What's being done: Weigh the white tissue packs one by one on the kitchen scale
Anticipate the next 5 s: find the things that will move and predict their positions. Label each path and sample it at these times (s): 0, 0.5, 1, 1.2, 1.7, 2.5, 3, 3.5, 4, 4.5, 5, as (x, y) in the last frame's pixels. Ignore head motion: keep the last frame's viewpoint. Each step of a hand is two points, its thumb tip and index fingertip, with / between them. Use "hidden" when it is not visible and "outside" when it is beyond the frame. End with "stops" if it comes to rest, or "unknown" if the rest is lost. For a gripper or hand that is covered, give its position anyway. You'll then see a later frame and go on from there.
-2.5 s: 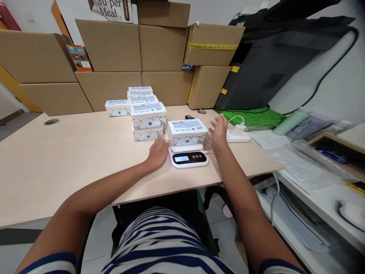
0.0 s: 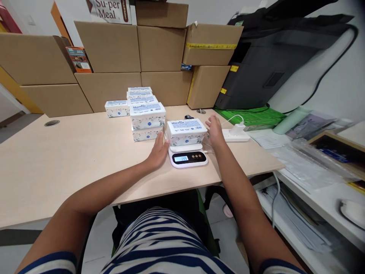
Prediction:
white Manhua tissue pack: (186, 132) (147, 148) (147, 151) (153, 145) (151, 143) stops
right hand: (210, 110)/(205, 114) (156, 170)/(153, 134) (157, 158)/(153, 143) (163, 151)/(160, 138) (161, 148)/(157, 136) (177, 136)/(177, 123) (171, 137)/(174, 131) (171, 135)/(175, 127) (171, 134)/(176, 126) (172, 137)/(176, 129) (174, 139)/(179, 132)

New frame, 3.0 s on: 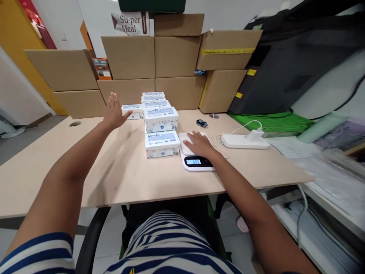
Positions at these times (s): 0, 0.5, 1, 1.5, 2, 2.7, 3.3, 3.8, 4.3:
white Manhua tissue pack: (132, 112) (132, 112) (132, 112) (132, 112) (134, 117) (133, 116) (129, 118) (133, 117) hidden
left hand: (136, 113)/(117, 96) (140, 112)/(125, 101) (134, 114)/(124, 107) (128, 131)/(124, 131) (137, 122)/(130, 112) (140, 118)/(137, 109) (137, 133)/(132, 126) (139, 117)/(133, 110) unknown

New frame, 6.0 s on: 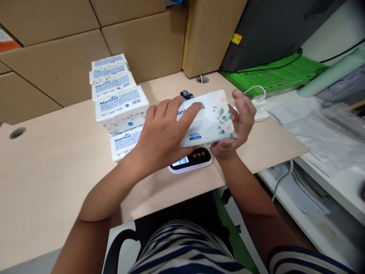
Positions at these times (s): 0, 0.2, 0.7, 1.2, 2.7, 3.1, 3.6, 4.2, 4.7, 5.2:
white Manhua tissue pack: (201, 119) (199, 116) (200, 117) (196, 119) (182, 124) stops
left hand: (195, 142)/(197, 107) (195, 139)/(196, 106) (199, 142)/(200, 107) (194, 139)/(195, 110) (200, 139)/(197, 101) (67, 150)/(86, 140) (76, 142)/(98, 126) (80, 141)/(117, 122) stops

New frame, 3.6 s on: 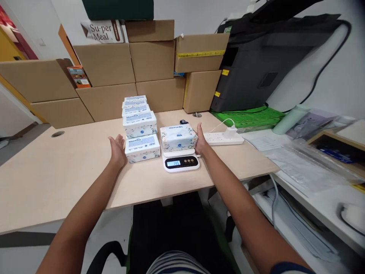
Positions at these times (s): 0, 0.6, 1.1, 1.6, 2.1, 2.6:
left hand: (106, 136)/(120, 131) (110, 134)/(134, 130) stops

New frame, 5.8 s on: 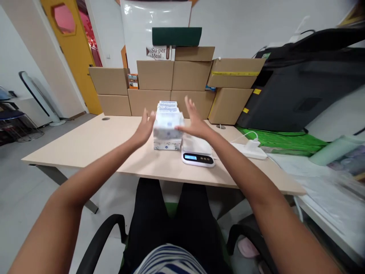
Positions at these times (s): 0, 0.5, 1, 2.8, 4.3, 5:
white Manhua tissue pack: (168, 125) (170, 129) (170, 129) (201, 137) stops
right hand: (172, 126)/(181, 94) (179, 137)/(175, 124) (183, 137)/(195, 119) (223, 130)/(213, 138) (230, 128)/(220, 126) (229, 128)/(213, 133)

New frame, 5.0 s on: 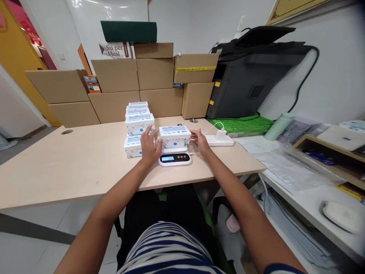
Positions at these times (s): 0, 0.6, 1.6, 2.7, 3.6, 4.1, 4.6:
white Manhua tissue pack: (174, 137) (174, 137) (174, 137) (88, 183) (115, 124) (123, 122) (119, 119)
left hand: (161, 138)/(158, 131) (164, 140)/(159, 130) (169, 136)/(159, 128) (87, 194)/(91, 181) (113, 128)/(101, 127) (115, 123)/(110, 123) (119, 133)/(127, 136)
right hand: (198, 126)/(186, 132) (202, 125)/(192, 129) (187, 134)/(184, 129) (121, 190)/(107, 179) unknown

